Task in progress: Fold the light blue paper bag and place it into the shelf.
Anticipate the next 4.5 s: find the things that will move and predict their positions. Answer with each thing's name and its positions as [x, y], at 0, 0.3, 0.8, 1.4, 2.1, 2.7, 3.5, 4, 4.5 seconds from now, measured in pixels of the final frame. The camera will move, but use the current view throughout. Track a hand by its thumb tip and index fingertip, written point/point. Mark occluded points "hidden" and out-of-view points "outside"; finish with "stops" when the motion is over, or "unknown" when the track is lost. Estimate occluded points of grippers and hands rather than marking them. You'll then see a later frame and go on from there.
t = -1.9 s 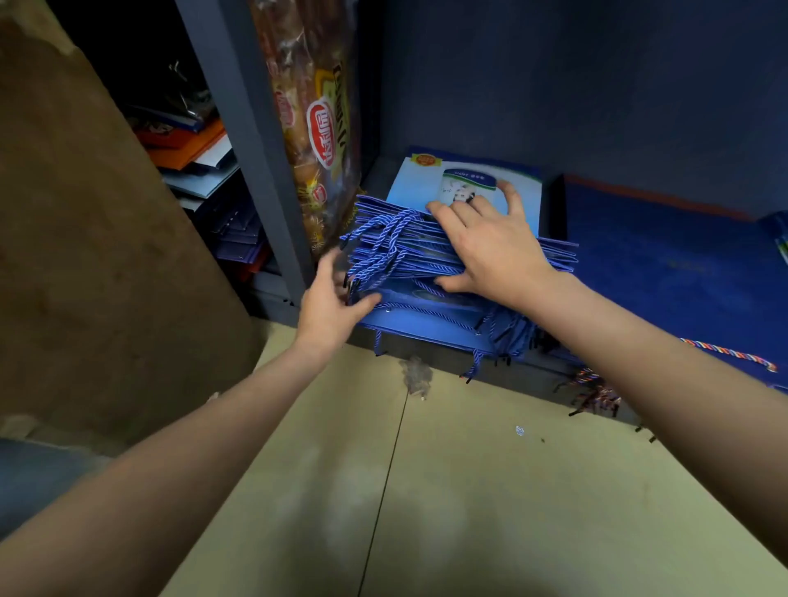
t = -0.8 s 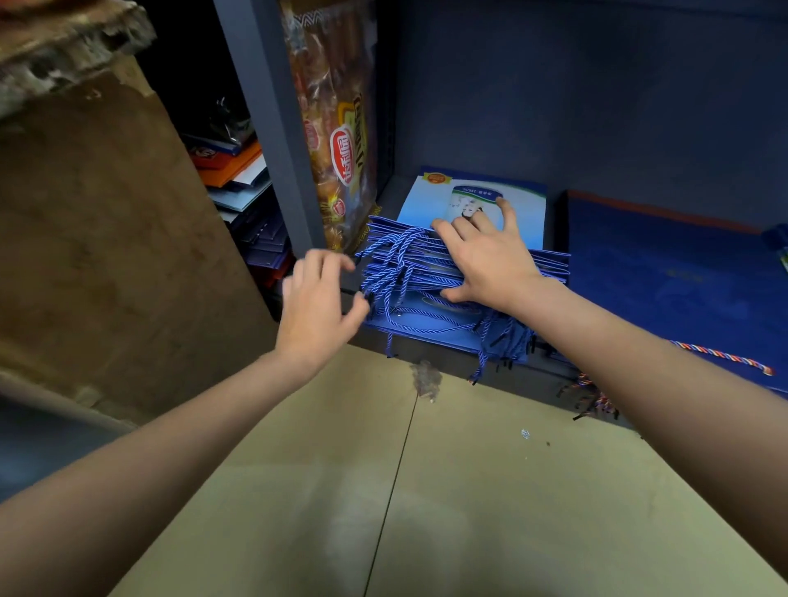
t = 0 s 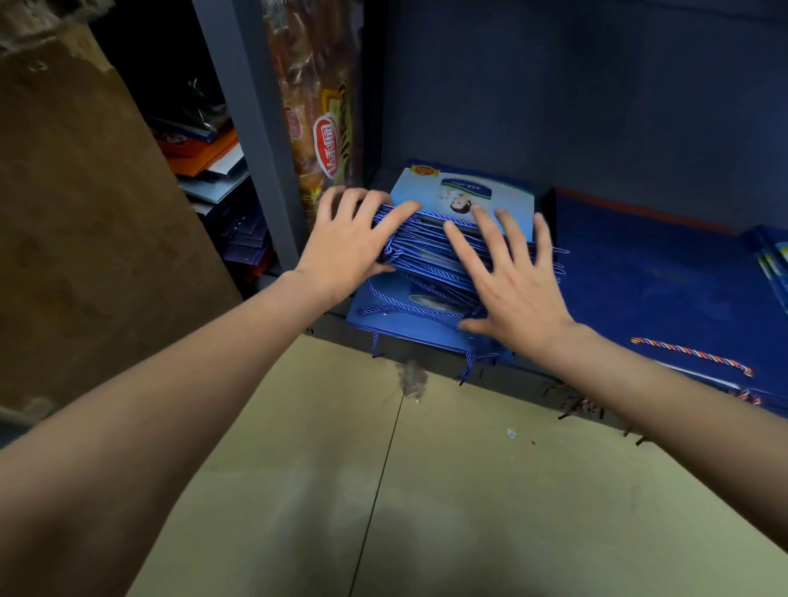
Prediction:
left hand: [384, 271]/[402, 202] [380, 289]/[400, 202] [353, 295]/[383, 206] [388, 296]/[420, 194] [381, 307]/[420, 247] [374, 341]/[408, 253] [399, 306]/[400, 225] [365, 315]/[382, 234] [357, 327]/[380, 260]
right hand: [462, 328]/[454, 220] [466, 313]/[448, 220] [472, 321]/[445, 220] [477, 318]/[452, 212] [475, 358]/[456, 262] [478, 375]/[451, 267] [446, 314]/[446, 240] [443, 316]/[443, 244] [437, 345]/[441, 265]

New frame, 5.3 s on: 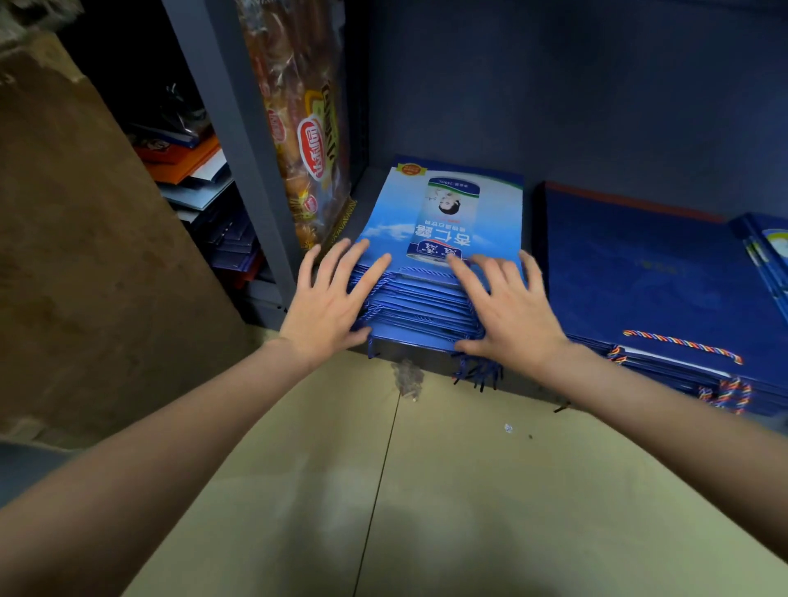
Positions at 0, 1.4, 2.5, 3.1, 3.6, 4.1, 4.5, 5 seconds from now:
left hand: [362, 335]/[378, 255] [396, 333]/[411, 251] [357, 338]/[372, 241] [363, 297]/[376, 202] [369, 298]/[384, 226] [352, 316]/[375, 243] [356, 326]/[371, 252] [376, 320]/[338, 298]
right hand: [462, 352]/[462, 255] [493, 348]/[519, 265] [430, 339]/[416, 253] [425, 283]/[415, 187] [448, 330]/[427, 237] [446, 319]/[418, 242] [443, 341]/[417, 255] [424, 344]/[414, 259]

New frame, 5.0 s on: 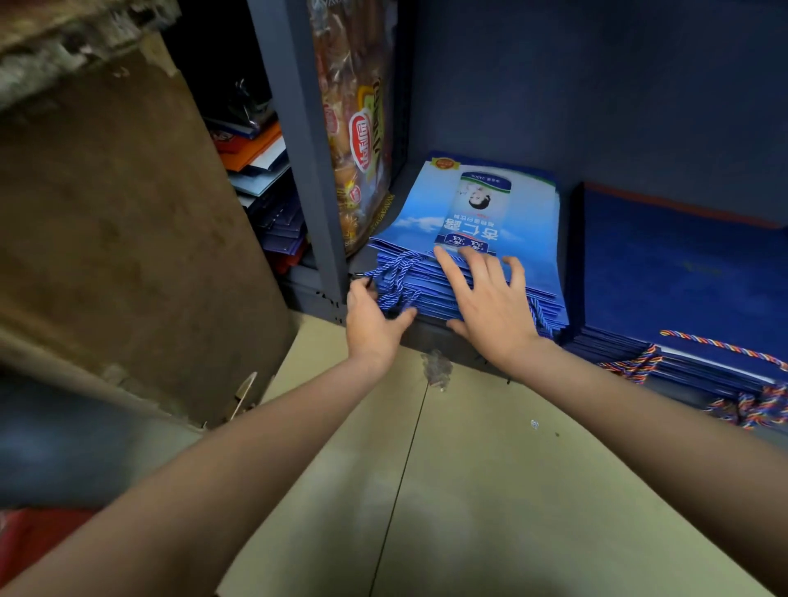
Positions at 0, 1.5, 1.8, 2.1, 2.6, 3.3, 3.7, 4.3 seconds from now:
left hand: [410, 307]/[375, 284] [391, 302]/[375, 293] [391, 267]/[381, 274] [385, 325]/[378, 331] [400, 267]/[393, 244] [408, 318]/[409, 311] [437, 291]/[424, 249] [382, 316]/[407, 284]
right hand: [455, 333]/[451, 249] [455, 333]/[452, 248] [456, 337]/[453, 249] [452, 328]/[446, 247] [454, 335]/[451, 251] [450, 331]/[447, 251] [572, 305]/[557, 265] [538, 401]/[526, 343]

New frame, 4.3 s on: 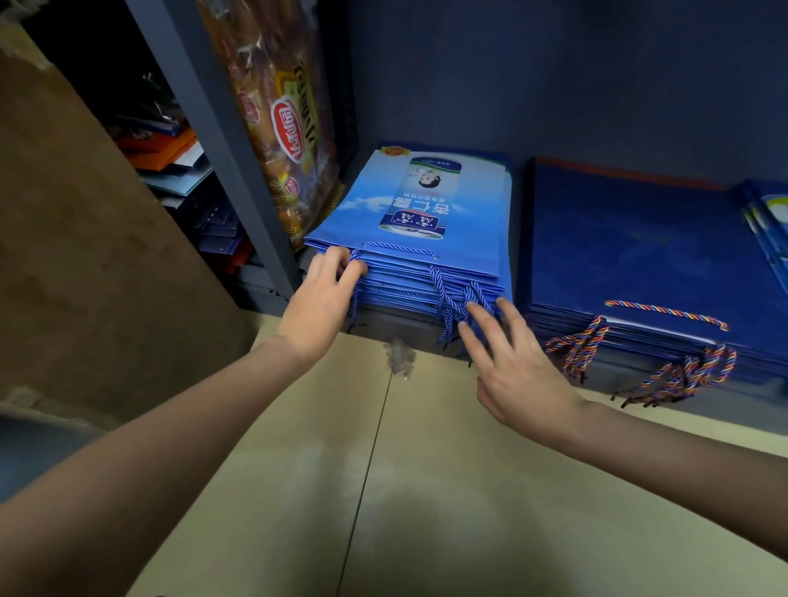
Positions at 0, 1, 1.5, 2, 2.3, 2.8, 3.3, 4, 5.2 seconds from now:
left hand: [333, 310]/[354, 275] [334, 328]/[346, 282] [351, 280]/[322, 236] [355, 279]/[342, 206] [349, 300]/[345, 218] [346, 294]/[351, 218] [358, 283]/[358, 213] [353, 287]/[357, 216] [345, 296]/[359, 216]
right hand: [492, 382]/[478, 325] [482, 309]/[484, 307] [416, 288]/[410, 217] [442, 302]/[454, 225] [463, 322]/[456, 232] [440, 307]/[461, 236] [400, 286]/[414, 235] [428, 298]/[433, 230] [436, 314]/[419, 233]

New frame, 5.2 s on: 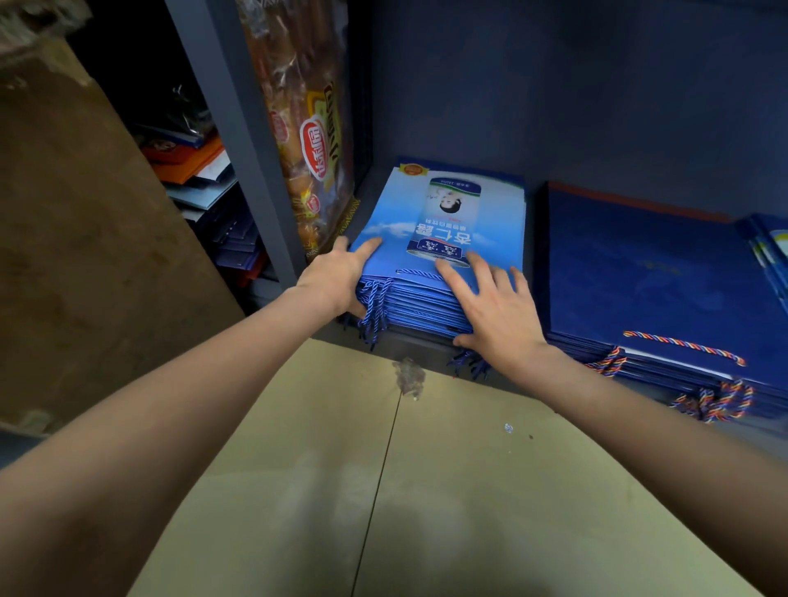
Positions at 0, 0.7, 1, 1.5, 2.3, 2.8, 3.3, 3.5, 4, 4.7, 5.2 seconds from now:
stack of light blue paper bags: [441, 243] [448, 246] [447, 245] [446, 245] [448, 245] [447, 241] [444, 244] [446, 243] [447, 238] [441, 255] [449, 257]
left hand: [360, 314]/[377, 235] [365, 307]/[385, 236] [362, 308]/[384, 237] [363, 322]/[386, 240] [364, 316]/[390, 235] [399, 354]/[433, 274] [373, 346]/[409, 287] [385, 353]/[425, 287] [439, 314]/[435, 240] [430, 225]/[396, 187] [437, 219]/[412, 197]
right hand: [453, 337]/[440, 256] [505, 329]/[504, 271] [505, 322]/[505, 267] [504, 343]/[482, 258] [518, 338]/[492, 261] [503, 367]/[471, 294] [524, 366]/[478, 310] [524, 372]/[480, 308] [504, 328]/[510, 268] [477, 220]/[517, 200] [490, 211]/[525, 200]

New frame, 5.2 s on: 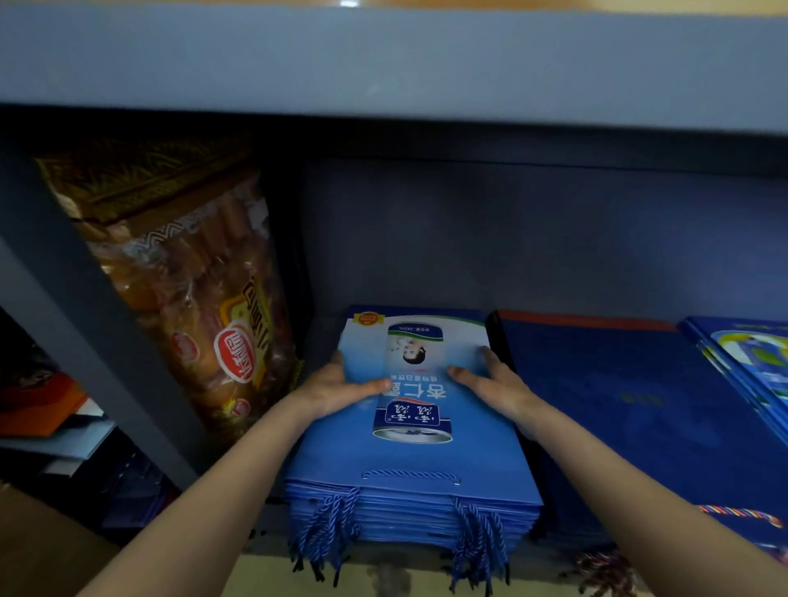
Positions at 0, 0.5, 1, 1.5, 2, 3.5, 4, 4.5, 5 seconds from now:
left hand: [392, 382]/[361, 352] [393, 371]/[335, 331] [343, 543]/[335, 406] [364, 559]/[385, 408] [440, 575]/[464, 462] outside/[348, 544] outside/[350, 519] outside/[401, 565] [620, 569]/[598, 478]
right hand: [447, 364]/[479, 339] [435, 391]/[469, 342] [471, 558]/[467, 418] [517, 569]/[484, 422] [515, 567]/[515, 440] outside/[483, 557] outside/[486, 542] outside/[525, 584] outside/[765, 477]

